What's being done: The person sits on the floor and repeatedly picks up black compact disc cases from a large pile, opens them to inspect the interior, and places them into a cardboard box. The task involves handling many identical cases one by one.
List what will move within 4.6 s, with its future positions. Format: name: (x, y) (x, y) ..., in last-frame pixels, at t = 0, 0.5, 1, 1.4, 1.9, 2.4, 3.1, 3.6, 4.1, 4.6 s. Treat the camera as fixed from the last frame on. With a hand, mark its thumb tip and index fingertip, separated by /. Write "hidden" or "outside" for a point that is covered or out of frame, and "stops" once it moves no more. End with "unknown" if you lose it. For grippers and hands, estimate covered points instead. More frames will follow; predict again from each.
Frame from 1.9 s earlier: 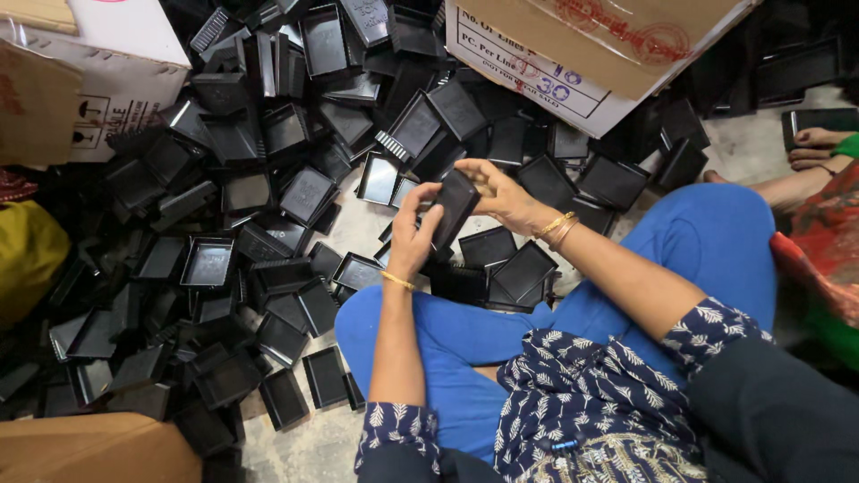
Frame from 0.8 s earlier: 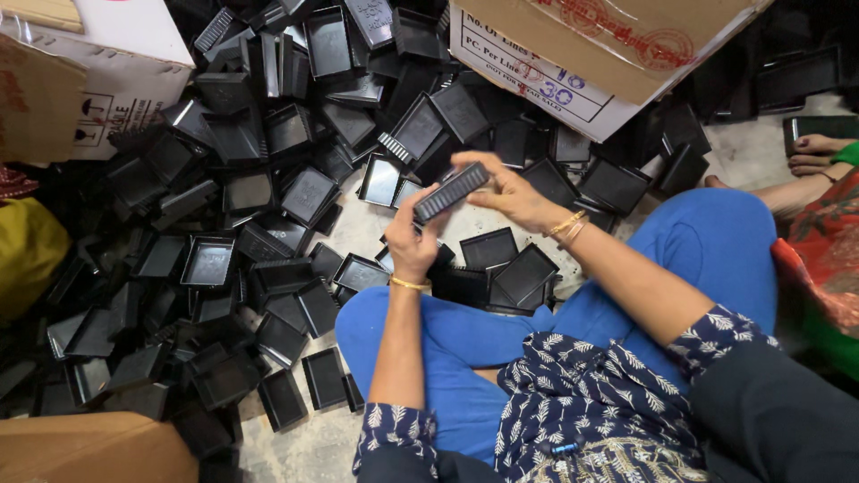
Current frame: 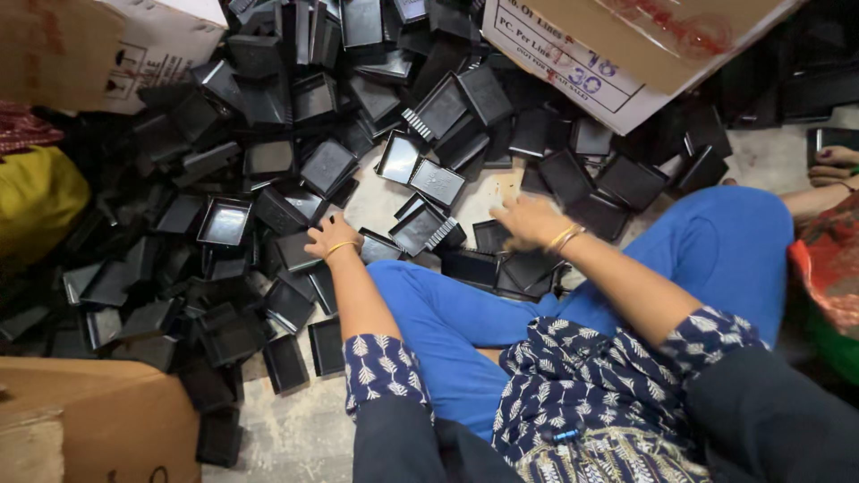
black plastic case half: (491, 237) (501, 220) (486, 172) (499, 161) (474, 179) (476, 177) hidden hidden hidden hidden
black plastic case half: hidden hidden (362, 177) (367, 171) (421, 173) (460, 189) hidden hidden hidden hidden
black plastic case half: (565, 176) (565, 176) (565, 176) (565, 176) (565, 176) (565, 176) (565, 176) (549, 171) (537, 168) (534, 163)
left hand: (352, 232)/(337, 210) (332, 210)/(331, 218) (355, 196)/(337, 169) (387, 189)/(357, 158) (437, 185)/(422, 156) (477, 210)/(465, 171) (379, 175)/(359, 156) (388, 205)/(376, 183) (365, 200)/(347, 194) (347, 209)/(338, 216)
right hand: (505, 244)/(488, 206) (511, 207)/(503, 194) (511, 173)/(491, 162) (493, 190)/(506, 156) (483, 203)/(485, 138) (487, 194)/(482, 141) outside (546, 192)/(542, 172) (545, 188)/(548, 156) (526, 180)/(552, 126)

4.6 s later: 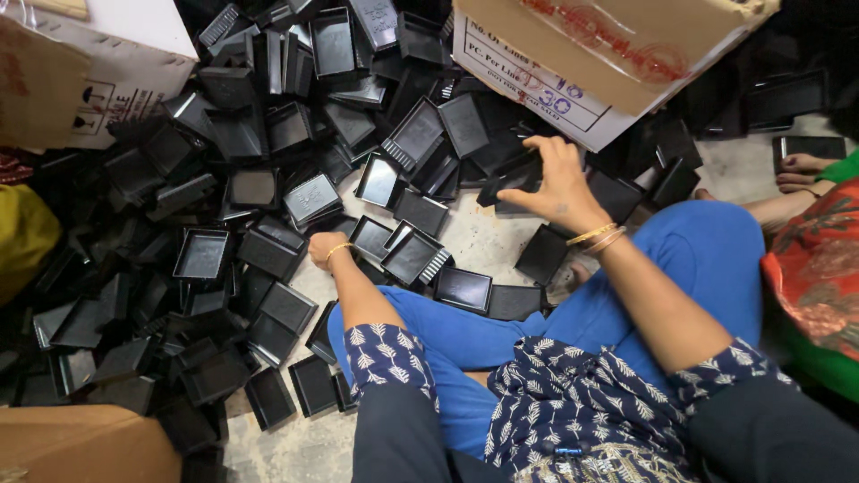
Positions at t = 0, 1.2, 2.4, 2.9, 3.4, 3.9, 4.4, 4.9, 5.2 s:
black plastic case half: (511, 181) (464, 201) hidden hidden hidden hidden hidden hidden hidden
black plastic case half: (336, 231) (449, 219) hidden hidden hidden hidden hidden hidden hidden
black plastic case half: hidden (525, 194) (525, 194) (513, 206) (502, 158) (484, 176) (467, 203) stops
black plastic case half: hidden hidden hidden hidden hidden (330, 176) (443, 196) (454, 199) (455, 205)
black plastic case half: hidden hidden (339, 211) (321, 205) (302, 212) hidden hidden hidden hidden
left hand: (329, 231)/(320, 239) (468, 241)/(444, 203) (332, 217)/(319, 190) (350, 219)/(304, 195) (322, 217)/(279, 198) (359, 204)/(340, 174) (448, 226)/(420, 202) (458, 230)/(446, 201) (461, 232)/(448, 200)
right hand: (505, 197)/(527, 143) (467, 235)/(456, 170) unknown

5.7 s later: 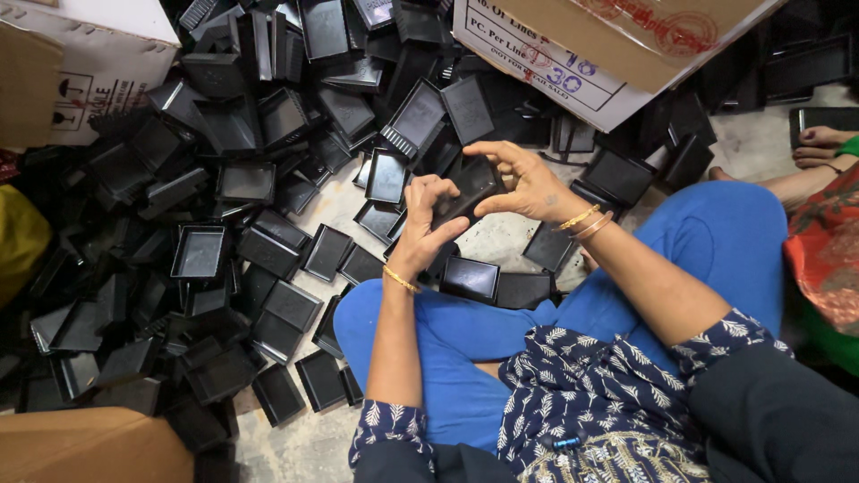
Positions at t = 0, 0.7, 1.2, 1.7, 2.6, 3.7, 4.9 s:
black plastic case half: (471, 186) (474, 155) hidden hidden hidden hidden hidden
black plastic case half: (462, 190) (464, 155) hidden hidden hidden hidden hidden
black plastic case half: (471, 278) (471, 278) (471, 278) (465, 233) (496, 182) (501, 175) (486, 188)
black plastic case half: hidden hidden (264, 232) (269, 217) (270, 186) hidden hidden
black plastic case half: hidden hidden hidden hidden hidden (368, 197) (473, 198)
left hand: (469, 225)/(457, 190) (433, 196)/(411, 162) (269, 212)/(237, 231) (291, 213)/(245, 217) (319, 205)/(292, 189) (382, 210)/(377, 200) (483, 225)/(466, 189)
right hand: (478, 213)/(469, 157) (531, 150)/(506, 133) (459, 239)/(438, 202) (484, 229)/(468, 215) (521, 210)/(512, 143) (509, 198)/(509, 129) (494, 192)/(487, 140)

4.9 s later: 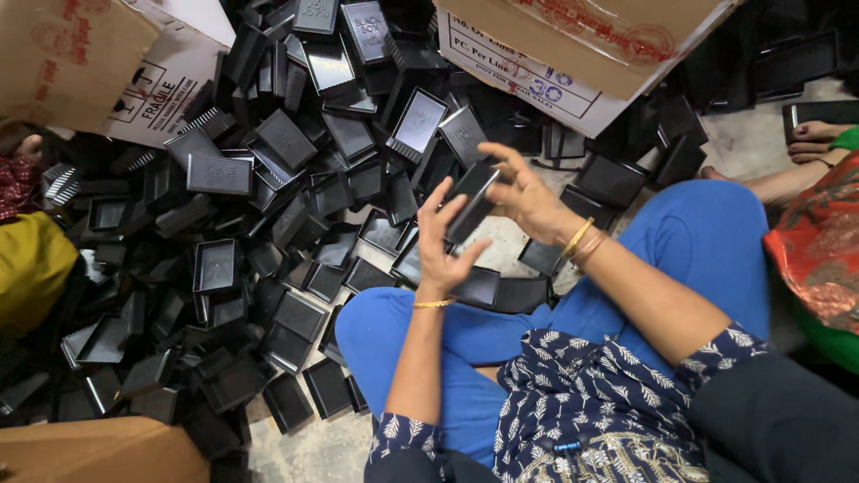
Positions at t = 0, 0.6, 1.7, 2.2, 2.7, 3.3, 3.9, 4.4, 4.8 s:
black plastic case half: (544, 255) (544, 255) (465, 208) (475, 227) (475, 208) hidden hidden hidden hidden
black plastic case half: hidden hidden (442, 241) (464, 231) (466, 213) hidden hidden hidden hidden
black plastic case half: hidden hidden hidden hidden hidden hidden (481, 199) (514, 195) (492, 216)
left hand: (477, 234)/(458, 200) (344, 211)/(334, 205) (452, 255)/(426, 208) (495, 259)/(438, 202) (485, 252)/(443, 209) (377, 216)/(362, 203) (348, 203)/(320, 180) (348, 188)/(329, 172) (342, 175)/(331, 173)
right hand: (485, 202)/(478, 152) (574, 21)/outside (483, 242)/(470, 173) (492, 264)/(468, 193) (476, 246)/(476, 170) (606, 17)/outside (482, 237)/(505, 211) (532, 199)/(521, 188) (505, 244)/(502, 211)

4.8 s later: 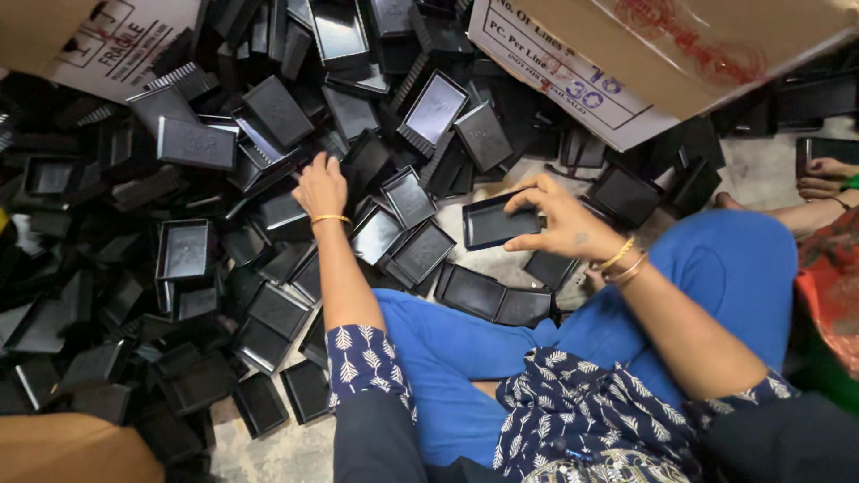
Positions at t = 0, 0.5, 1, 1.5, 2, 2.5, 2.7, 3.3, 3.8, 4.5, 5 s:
black plastic case half: (501, 220) (496, 225) (496, 222) (490, 202) (492, 206) (495, 192) (485, 200) hidden hidden hidden hidden
black plastic case half: hidden hidden (344, 169) (452, 176) (475, 215) (486, 197) (479, 204) hidden hidden hidden hidden
black plastic case half: hidden hidden hidden hidden (499, 244) (499, 244) (499, 244) (499, 244) (488, 217) (540, 208) (545, 196)
left hand: (334, 154)/(321, 150) (351, 148)/(337, 145) (346, 175)/(332, 161) (438, 195)/(423, 181) (482, 242)/(471, 208) (487, 229)/(471, 192) (472, 219)/(459, 193) (290, 174)/(276, 159) (303, 187)/(287, 177) (405, 199)/(398, 173) (485, 224)/(468, 182)
right hand: (512, 251)/(511, 216) (504, 254)/(503, 214) (500, 250)/(501, 207) (499, 220)/(508, 162) (502, 235)/(488, 167) (514, 195)/(508, 139) (502, 209)/(499, 174) (544, 202)/(512, 178) (509, 237)/(492, 197) (535, 211)/(548, 141) (533, 179)/(548, 136)

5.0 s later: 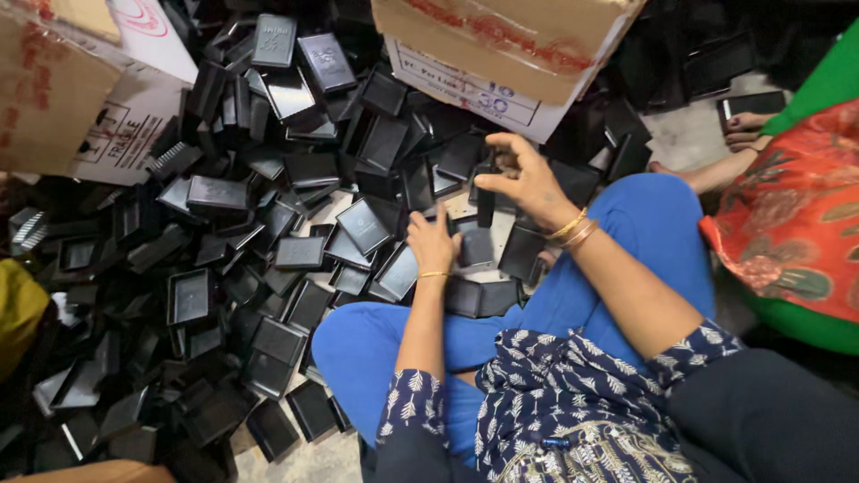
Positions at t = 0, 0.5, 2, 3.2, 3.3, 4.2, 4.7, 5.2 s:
black plastic case half: (486, 195) (464, 210) hidden hidden hidden hidden hidden hidden
black plastic case half: (432, 221) (378, 190) hidden hidden hidden hidden hidden hidden
black plastic case half: hidden hidden hidden (461, 189) (461, 189) (437, 227) (439, 219) (441, 221)
black plastic case half: hidden hidden hidden hidden hidden (330, 190) (357, 200) (397, 258)
left hand: (463, 235)/(440, 200) (371, 200)/(362, 200) (340, 448)/(306, 451) (353, 318)/(327, 308) (305, 310)/(273, 305) (362, 181)/(330, 166) (370, 217)/(354, 199) (425, 288)/(398, 247)
right hand: (480, 183)/(488, 144) (466, 211)/(457, 167) outside (509, 227)/(477, 230) (513, 218)/(478, 224) (436, 242)/(421, 186) (454, 233)/(443, 167) (452, 271)/(428, 183)

